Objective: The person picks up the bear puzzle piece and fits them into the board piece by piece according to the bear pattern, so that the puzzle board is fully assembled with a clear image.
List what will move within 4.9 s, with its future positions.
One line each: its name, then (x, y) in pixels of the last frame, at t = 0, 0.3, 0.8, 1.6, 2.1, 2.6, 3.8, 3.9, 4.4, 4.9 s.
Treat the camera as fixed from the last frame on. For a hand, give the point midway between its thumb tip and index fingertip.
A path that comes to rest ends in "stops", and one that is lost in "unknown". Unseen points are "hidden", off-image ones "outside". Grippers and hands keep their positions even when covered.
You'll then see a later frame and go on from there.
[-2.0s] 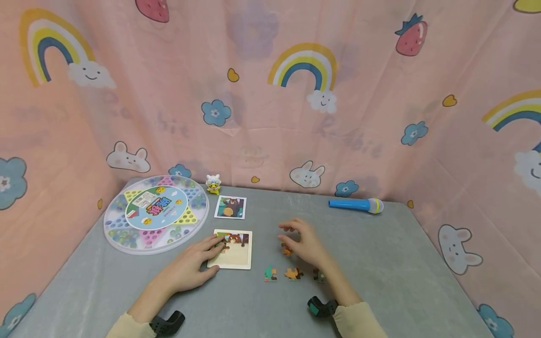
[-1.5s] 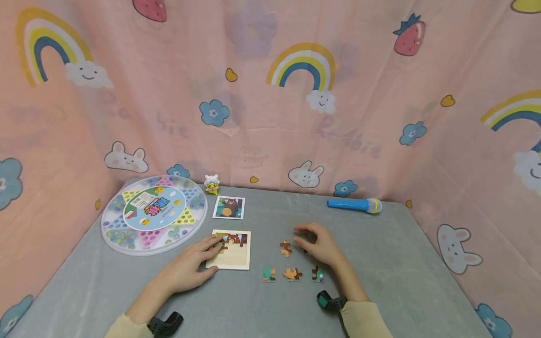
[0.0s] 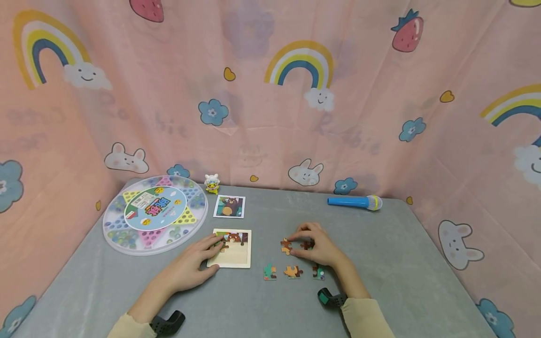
brown and orange bear-torso puzzle piece: (286, 246) (285, 246) (286, 245) (291, 234) (291, 233) (284, 226) (231, 245) stops
right hand: (297, 245) (296, 245) (297, 244) (301, 233) (301, 231) (294, 225) (243, 243) stops

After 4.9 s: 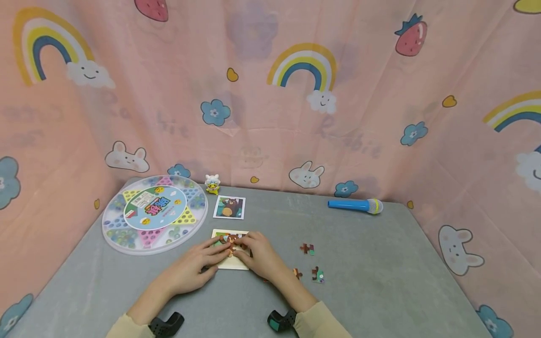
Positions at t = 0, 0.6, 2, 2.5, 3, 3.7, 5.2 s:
right hand: (241, 247) (241, 246) (242, 246) (264, 233) (303, 235) (322, 239) (319, 247)

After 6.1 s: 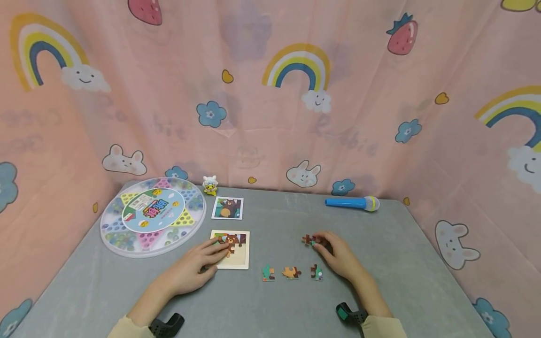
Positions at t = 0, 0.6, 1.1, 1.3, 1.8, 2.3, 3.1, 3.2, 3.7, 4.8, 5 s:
dark brown and green edge puzzle piece: (309, 240) (310, 238) (307, 227) (300, 222) (279, 221) (255, 225) (241, 246) stops
right hand: (320, 240) (321, 237) (317, 228) (311, 224) (289, 222) (267, 227) (249, 246) stops

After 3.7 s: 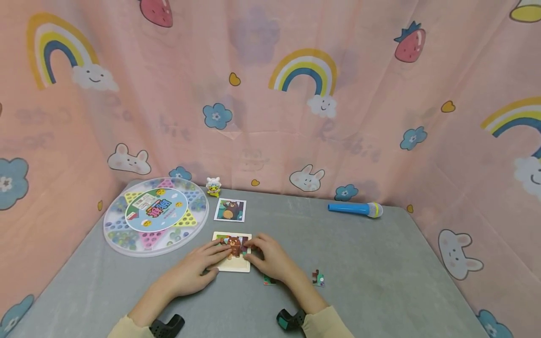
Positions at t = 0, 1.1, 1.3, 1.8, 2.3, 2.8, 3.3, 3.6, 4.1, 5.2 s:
right hand: (252, 251) (252, 250) (252, 250) (252, 251) (252, 250) (260, 240) (276, 256) (277, 267) (277, 279) (279, 275)

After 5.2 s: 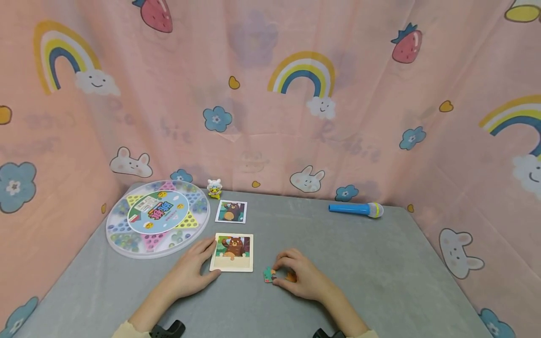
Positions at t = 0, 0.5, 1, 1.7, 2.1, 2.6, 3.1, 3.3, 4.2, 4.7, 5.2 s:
teal-green corner puzzle piece: (270, 275) (270, 268) (274, 258) (269, 251) (254, 242) (229, 247) (222, 256) (222, 258) stops
right hand: (280, 276) (280, 268) (285, 259) (280, 252) (265, 244) (241, 250) (233, 258) stops

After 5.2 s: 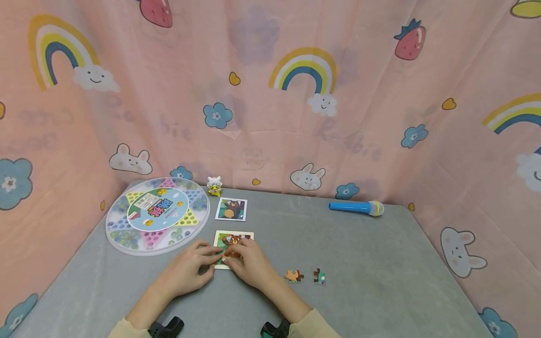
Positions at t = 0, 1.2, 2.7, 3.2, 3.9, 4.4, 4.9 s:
right hand: (233, 258) (242, 246) (303, 276) (304, 277) (305, 275) (305, 272) (307, 265)

